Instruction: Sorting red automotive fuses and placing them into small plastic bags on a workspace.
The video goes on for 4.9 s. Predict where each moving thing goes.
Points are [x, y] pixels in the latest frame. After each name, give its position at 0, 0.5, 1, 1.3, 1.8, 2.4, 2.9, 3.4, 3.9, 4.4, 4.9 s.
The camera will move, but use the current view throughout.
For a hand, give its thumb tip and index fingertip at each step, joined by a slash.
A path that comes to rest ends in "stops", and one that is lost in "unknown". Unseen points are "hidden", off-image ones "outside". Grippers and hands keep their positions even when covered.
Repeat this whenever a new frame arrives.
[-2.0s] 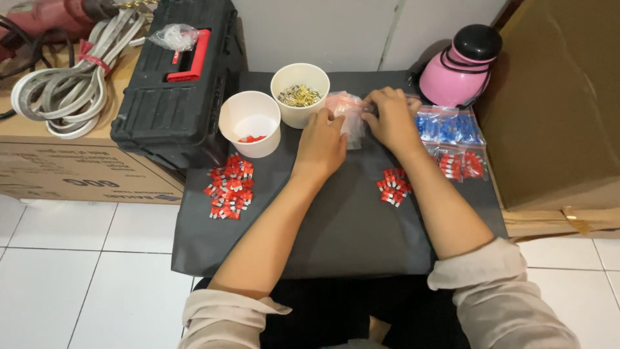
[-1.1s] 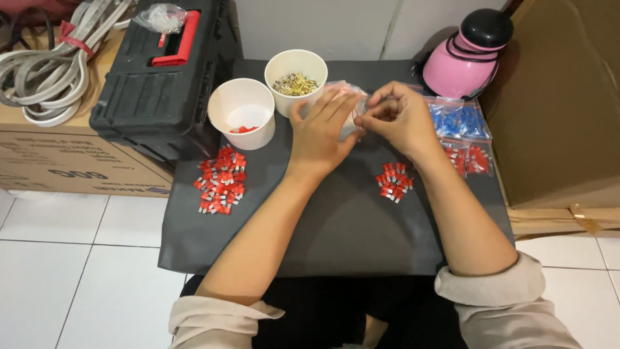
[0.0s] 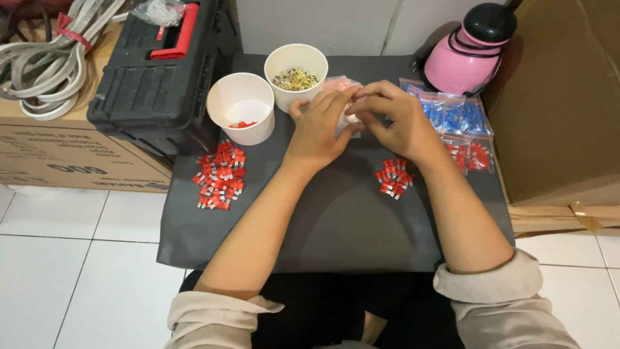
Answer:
small clear zip bag: [349, 111] [355, 116] [352, 115] [354, 116] [357, 116] [343, 99] [344, 101] [350, 103] stops
left hand: [358, 126]/[358, 90] [365, 139]/[365, 105] [352, 133]/[357, 100] [351, 132]/[361, 100] [354, 128]/[365, 101] [336, 97]/[331, 61] [338, 105]/[336, 79] [359, 115]/[355, 80] [363, 119]/[365, 94] [358, 113]/[354, 83] [360, 115]/[354, 92]
right hand: [357, 113]/[350, 112] [374, 117]/[368, 125] [359, 121]/[356, 117] [359, 125]/[356, 114] [360, 124]/[357, 112] [372, 91]/[366, 97] [361, 111]/[363, 116] [382, 85]/[373, 78] [369, 108]/[363, 109] [393, 173]/[384, 159] [393, 165]/[390, 158]

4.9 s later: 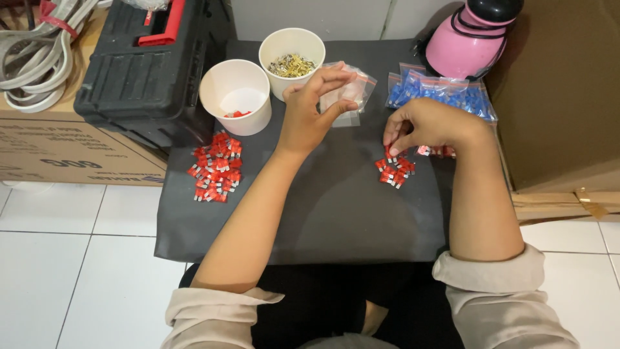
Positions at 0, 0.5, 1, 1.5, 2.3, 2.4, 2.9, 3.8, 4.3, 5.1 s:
small clear zip bag: [350, 95] [353, 94] [357, 106] [355, 107] [352, 99] [352, 99] [354, 101] [353, 109] [343, 101] [341, 90]
red blade fuse: [389, 152] [386, 84] [366, 93] [362, 102] [349, 121] [349, 121] [349, 124] hidden hidden hidden
red blade fuse: [403, 153] [403, 153] [403, 153] [403, 153] [401, 151] [401, 151] [390, 97] [362, 99] hidden hidden
left hand: [358, 103]/[351, 79] [366, 108]/[357, 78] [369, 116]/[363, 86] [369, 116]/[364, 88] [365, 106]/[357, 81] [366, 106]/[357, 81] [360, 109]/[359, 87] [365, 119]/[363, 93] [357, 93]/[350, 71] [352, 90]/[344, 67]
right hand: [393, 154]/[389, 147] [380, 93]/[388, 78] [373, 88]/[371, 85] [370, 91]/[365, 88] [405, 158]/[398, 147] [406, 159]/[399, 148] [396, 95]/[396, 93] [368, 95]/[376, 103] [379, 122]/[378, 112] [375, 171]/[375, 155]

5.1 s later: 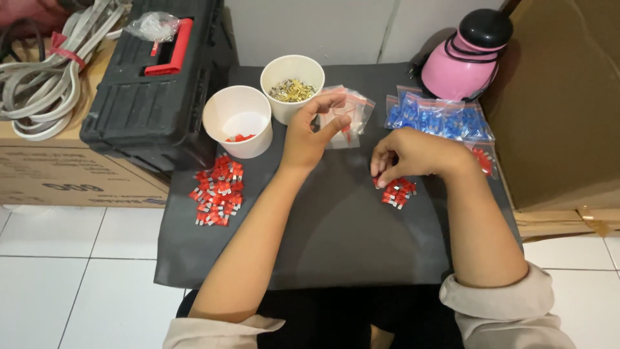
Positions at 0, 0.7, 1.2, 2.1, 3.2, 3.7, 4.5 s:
small clear zip bag: [342, 114] [356, 132] [358, 134] [350, 127] [358, 133] stops
red blade fuse: [377, 181] [384, 109] [366, 122] hidden hidden hidden hidden
red blade fuse: [387, 197] [387, 197] [387, 197] [387, 196] [364, 125] hidden hidden
red blade fuse: [393, 184] [393, 184] [393, 184] [393, 184] [393, 184] [393, 184] [383, 158]
left hand: [353, 114]/[344, 92] [369, 136]/[364, 109] [368, 141]/[365, 115] [342, 116]/[349, 97] [368, 143]/[369, 115] [360, 134]/[363, 113] [364, 138]/[365, 114]
right hand: [377, 192]/[377, 176] [382, 110]/[387, 101] [371, 116]/[371, 118] [391, 204]/[381, 191] [368, 122]/[371, 114] [396, 186]/[385, 176] [388, 164]/[385, 158]

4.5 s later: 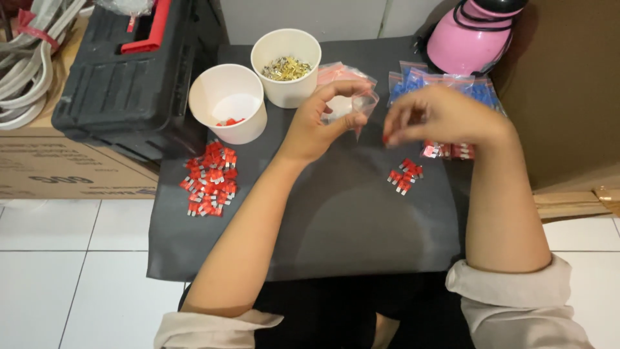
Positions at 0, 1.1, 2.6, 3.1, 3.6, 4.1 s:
red blade fuse: [387, 140] [373, 96] hidden hidden hidden hidden
red blade fuse: [407, 165] [407, 165] [392, 162] [394, 73] [370, 102] [363, 109]
left hand: [366, 116]/[366, 91] [368, 121]/[368, 96] [362, 105]/[356, 76] [366, 117]/[364, 93] [370, 126]/[372, 97] [371, 125]/[366, 95]
right hand: [391, 146]/[388, 140] [380, 90]/[379, 88] [396, 171]/[399, 157] [394, 74]/[407, 70] [382, 94]/[374, 100] [388, 94]/[366, 99]

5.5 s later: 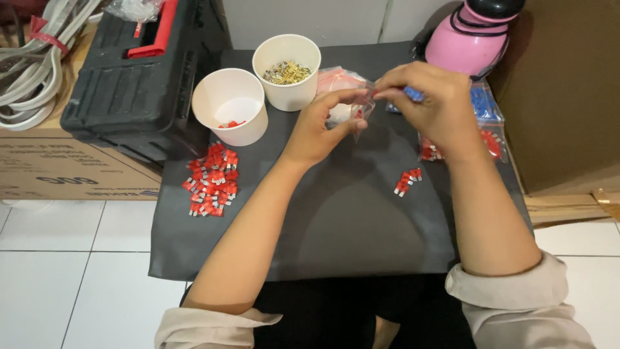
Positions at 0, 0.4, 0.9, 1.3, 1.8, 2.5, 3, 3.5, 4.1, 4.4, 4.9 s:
small clear zip bag: [358, 112] [358, 117] [333, 90] [342, 98] [339, 98] [351, 102] [355, 113] [345, 134] [344, 135] [351, 102] [353, 115]
red blade fuse: [406, 177] [406, 177] [406, 177] [406, 177] [401, 176] [374, 81] hidden hidden hidden hidden [382, 96]
left hand: [373, 123]/[369, 91] [366, 125]/[366, 95] [341, 96]/[333, 61] [358, 106]/[350, 72] [351, 99]/[348, 69] [361, 114]/[362, 84] [362, 116]/[364, 88] [346, 102]/[353, 90] [339, 120]/[342, 114] [327, 96]/[328, 77] [339, 119]/[339, 105]
right hand: [372, 92]/[375, 91] [377, 99]/[369, 103] [392, 74]/[380, 72] [403, 174]/[390, 161] [405, 172]/[402, 175] [375, 80]/[388, 67] [385, 89]/[361, 88] [388, 85]/[366, 85] [363, 131]/[366, 126] [383, 94]/[378, 92] [366, 104]/[367, 94]

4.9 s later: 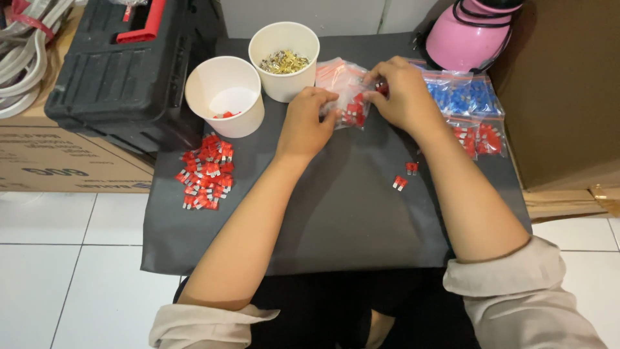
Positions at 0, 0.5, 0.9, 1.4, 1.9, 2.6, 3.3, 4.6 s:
small clear zip bag: [352, 107] [344, 99] [335, 98] [339, 98] [351, 102] [351, 110] [343, 100] [349, 101]
red blade fuse: [412, 168] [412, 168] [412, 168] [412, 168] [412, 168] [412, 168] [402, 157] hidden
left hand: [338, 110]/[338, 96] [352, 101]/[348, 69] [342, 93]/[323, 55] [356, 100]/[349, 59] [363, 108]/[356, 63] [363, 106]/[360, 77] [343, 82]/[356, 78] [364, 114]/[363, 74]
right hand: [365, 95]/[367, 85] [353, 95]/[354, 78] [378, 98]/[379, 88] [388, 60]/[385, 59] [357, 80]/[347, 85] [362, 84]/[359, 93] [404, 159]/[408, 150] [401, 188]/[401, 169]

